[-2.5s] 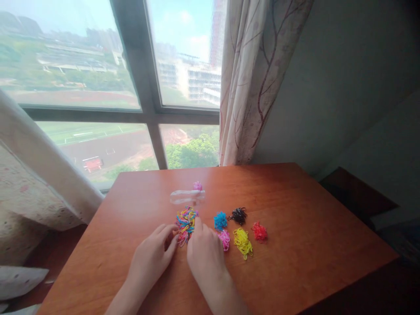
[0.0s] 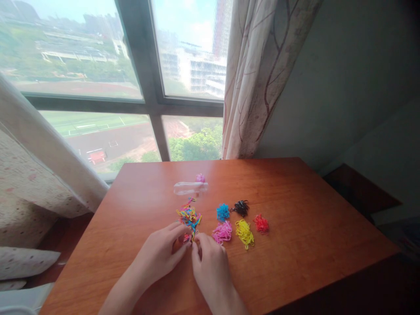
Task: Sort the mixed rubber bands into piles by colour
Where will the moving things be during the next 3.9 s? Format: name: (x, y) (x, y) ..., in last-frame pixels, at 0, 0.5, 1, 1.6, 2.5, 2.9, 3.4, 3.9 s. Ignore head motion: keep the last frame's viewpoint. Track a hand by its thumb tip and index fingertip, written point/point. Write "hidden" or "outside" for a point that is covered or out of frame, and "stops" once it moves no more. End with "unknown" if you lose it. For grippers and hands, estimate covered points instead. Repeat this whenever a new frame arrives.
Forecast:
yellow rubber band: (194, 236) (193, 236) (249, 240) (245, 238) hidden hidden hidden hidden
pink rubber band: hidden (187, 246) (187, 246) (187, 246) (187, 243) (190, 242) (221, 227) hidden
left hand: (185, 241)/(190, 241) (185, 240)/(192, 242) (184, 238)/(191, 238) (185, 237)/(191, 238) (184, 249)/(185, 251) (186, 246)/(187, 248) (214, 231)/(216, 236) (182, 231)/(185, 232)
right hand: (199, 246)/(192, 247) (199, 244)/(192, 245) (252, 243)/(248, 244) (246, 243)/(244, 248) (204, 253)/(201, 258) (205, 255)/(201, 260) (208, 264)/(202, 267) (208, 262)/(204, 268)

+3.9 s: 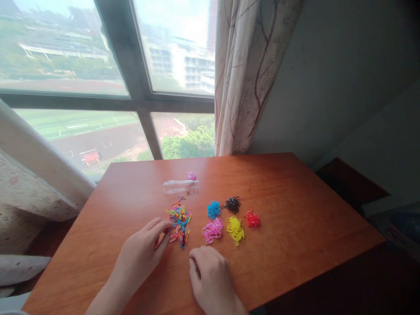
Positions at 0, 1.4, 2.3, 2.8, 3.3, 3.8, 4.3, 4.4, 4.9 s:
black rubber band: hidden (182, 240) (181, 241) (189, 235) (232, 202) hidden hidden hidden hidden
left hand: (170, 231)/(173, 232) (174, 248)/(182, 238) (170, 247)/(176, 246) (171, 246)/(176, 247) (171, 246)/(175, 248) (170, 247)/(174, 247) (172, 249)/(171, 255) stops
right hand: (197, 261)/(192, 268) (190, 247)/(184, 250) (189, 246)/(182, 246) (197, 238)/(193, 243) (237, 205)/(236, 208) (229, 214)/(227, 217) (192, 248)/(187, 246) (188, 248)/(184, 245) (187, 244)/(183, 246)

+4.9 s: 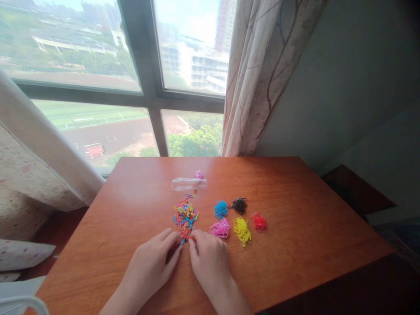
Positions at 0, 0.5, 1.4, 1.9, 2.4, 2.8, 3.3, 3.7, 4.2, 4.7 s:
red rubber band: (188, 237) (253, 224) hidden hidden hidden hidden hidden hidden hidden hidden
blue rubber band: (183, 242) (183, 241) (193, 229) (220, 205) (222, 203) (220, 201) hidden hidden hidden hidden
left hand: (179, 245)/(179, 252) (179, 245)/(180, 248) (189, 233)/(188, 238) (214, 208)/(215, 211) (218, 203)/(218, 207) (217, 201)/(217, 205) (198, 210)/(198, 212) (175, 238)/(178, 238) stops
right hand: (195, 241)/(191, 243) (252, 228)/(250, 231) (256, 239)/(251, 235) (244, 244)/(238, 242) (246, 243)/(238, 242) (244, 244)/(238, 242) (244, 244)/(238, 242) (228, 250)/(220, 250) (198, 245)/(193, 248) (196, 239)/(192, 246)

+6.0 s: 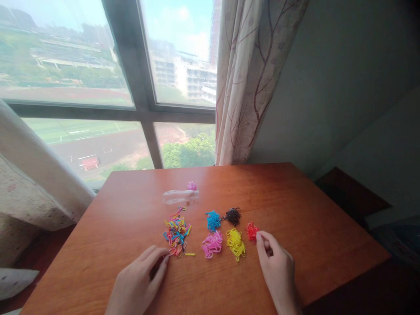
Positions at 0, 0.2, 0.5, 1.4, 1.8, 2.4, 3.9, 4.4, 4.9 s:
yellow rubber band: (190, 254) (190, 254) (190, 254) (190, 254) (194, 252) (235, 236) hidden hidden hidden
red rubber band: hidden hidden hidden hidden hidden hidden (178, 253) (179, 251) (194, 246)
left hand: (167, 259)/(170, 258) (166, 260)/(170, 259) (167, 260)/(171, 259) (177, 262)/(184, 261) (184, 254)/(187, 261) (226, 243)/(228, 248) (166, 247)/(169, 248) stops
right hand: (259, 238)/(256, 238) (233, 250)/(228, 250) (203, 264)/(198, 266) (200, 266)/(194, 270) (202, 269)/(194, 275) (204, 282)/(194, 279) (181, 258)/(181, 258) (186, 256)/(182, 258) (199, 250)/(197, 258)

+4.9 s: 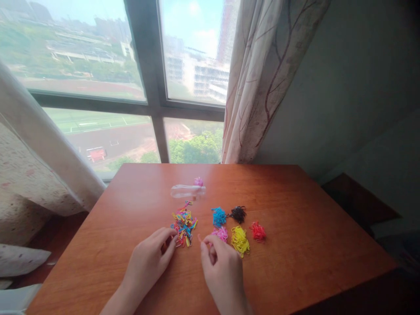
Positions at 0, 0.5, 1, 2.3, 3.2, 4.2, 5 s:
red rubber band: (200, 239) (261, 233) (261, 232) hidden hidden hidden hidden
pink rubber band: (178, 243) (178, 243) (178, 243) (179, 246) (212, 235) hidden hidden
left hand: (175, 240)/(178, 239) (177, 240)/(180, 241) (177, 241)/(180, 240) (174, 249)/(174, 254) (205, 238)/(208, 241) (167, 255)/(171, 255) (169, 256)/(171, 260)
right hand: (206, 243)/(203, 250) (265, 233)/(264, 238) (267, 233)/(264, 235) (203, 266)/(202, 276) (203, 270)/(201, 277) (187, 251)/(186, 250) (191, 247)/(186, 252)

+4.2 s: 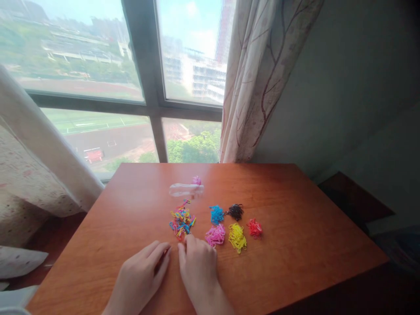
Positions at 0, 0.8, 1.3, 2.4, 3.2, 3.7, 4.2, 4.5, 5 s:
red rubber band: (181, 239) (181, 239) (223, 244) (258, 231) hidden hidden hidden hidden hidden
left hand: (166, 251)/(169, 252) (168, 252)/(170, 256) (169, 253)/(171, 256) (169, 252)/(171, 254) (168, 242)/(170, 239) (171, 235)/(172, 236) (171, 238)/(171, 238) stops
right hand: (185, 248)/(184, 247) (190, 245)/(184, 249) (228, 245)/(225, 252) (262, 236)/(262, 240) (194, 271)/(192, 280) stops

